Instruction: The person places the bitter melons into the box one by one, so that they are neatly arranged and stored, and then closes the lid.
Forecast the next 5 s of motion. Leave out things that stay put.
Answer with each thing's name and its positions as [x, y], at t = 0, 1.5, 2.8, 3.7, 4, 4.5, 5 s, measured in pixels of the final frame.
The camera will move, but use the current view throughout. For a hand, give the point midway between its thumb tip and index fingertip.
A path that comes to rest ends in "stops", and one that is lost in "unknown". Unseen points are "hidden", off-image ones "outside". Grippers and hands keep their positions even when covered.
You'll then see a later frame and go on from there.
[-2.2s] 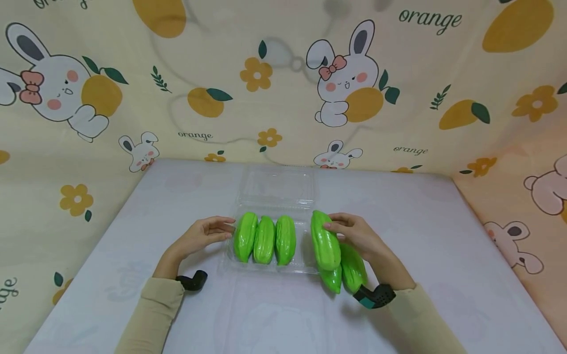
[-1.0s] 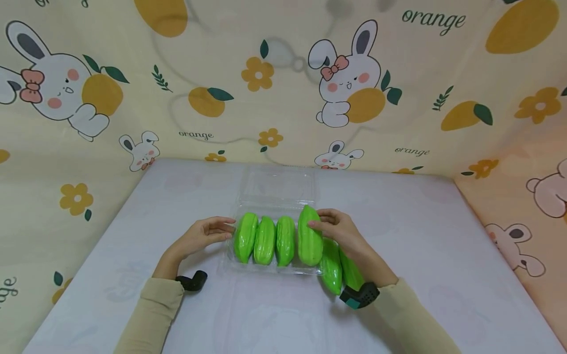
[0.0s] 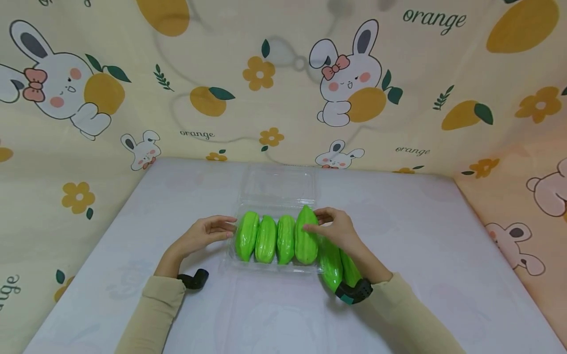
right hand: [313, 220] [317, 229] [350, 230] [360, 234] [359, 238] [356, 247] [354, 249]

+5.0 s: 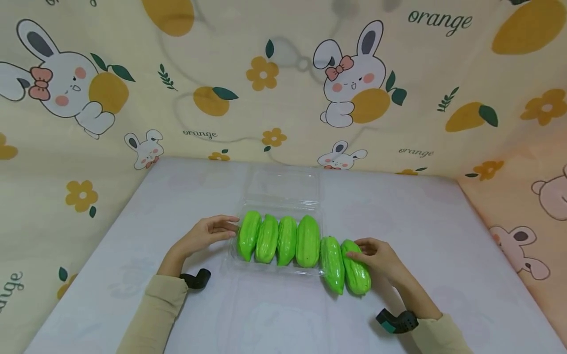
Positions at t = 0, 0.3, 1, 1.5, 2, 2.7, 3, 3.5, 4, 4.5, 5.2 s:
green bitter melon: [356, 267] [356, 267] [358, 263] [357, 258] [353, 252] [343, 247] [336, 245] [326, 243] [320, 241] [310, 241] [293, 241]
right hand: [356, 250] [357, 249] [360, 245] [359, 240] [355, 234] [346, 227] [339, 225] [332, 223] [326, 221] [317, 221] [300, 222]

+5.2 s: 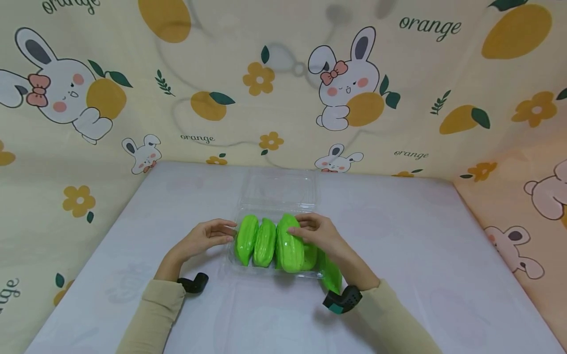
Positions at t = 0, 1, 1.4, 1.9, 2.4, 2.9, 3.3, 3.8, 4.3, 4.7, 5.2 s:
green bitter melon: [290, 243] [270, 241] [265, 239] [261, 235] [258, 233] stops
right hand: [297, 224] [277, 221] [273, 220] [270, 216] [267, 215] [268, 215] [268, 216] [271, 218] [276, 223] [280, 226] [289, 232]

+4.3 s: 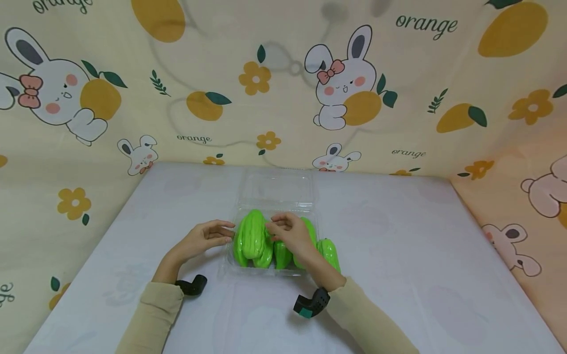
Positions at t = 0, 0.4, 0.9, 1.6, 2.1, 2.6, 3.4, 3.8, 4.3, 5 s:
right hand: [274, 223] [278, 226] [287, 232] [302, 241] [315, 244] [328, 241] [336, 240] [338, 241] [336, 244] [333, 247]

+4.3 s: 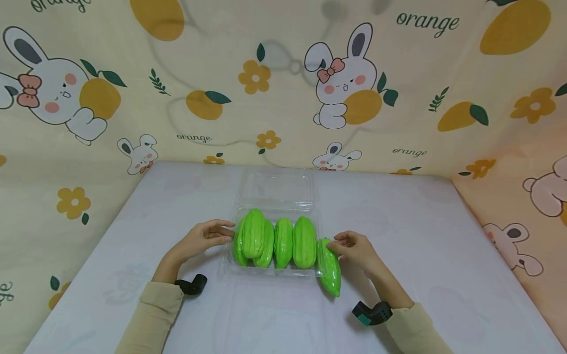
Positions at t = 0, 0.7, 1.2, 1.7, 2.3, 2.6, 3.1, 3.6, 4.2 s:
green bitter melon with pointed tip: [329, 266] [328, 268] [328, 268] [329, 265] [346, 253] [350, 251] [348, 248] [339, 249] [328, 243]
clear plastic box with hinged lid: [274, 241] [274, 241] [274, 241] [274, 241] [278, 242] [282, 242] [287, 244] stops
left hand: [237, 233] [237, 233] [237, 232] [237, 232] [241, 233] [244, 233] [249, 235] stops
right hand: [336, 243] [333, 246] [332, 246] [335, 243] [352, 232] [355, 229] [354, 225] [346, 224] [335, 219]

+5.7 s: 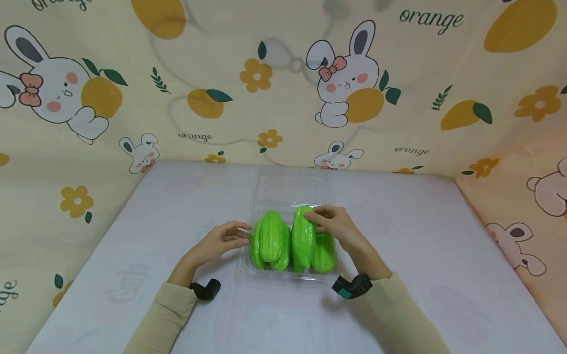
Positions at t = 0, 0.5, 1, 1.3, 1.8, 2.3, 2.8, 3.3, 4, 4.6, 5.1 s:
left hand: [255, 235] [255, 235] [255, 235] [255, 235] [255, 235] [256, 235] [252, 230] [248, 216] [248, 202] [252, 196] [257, 196]
right hand: [313, 214] [306, 215] [302, 215] [303, 214] [303, 214] [304, 216] [317, 210] [335, 205] [344, 202] [340, 205] [338, 206]

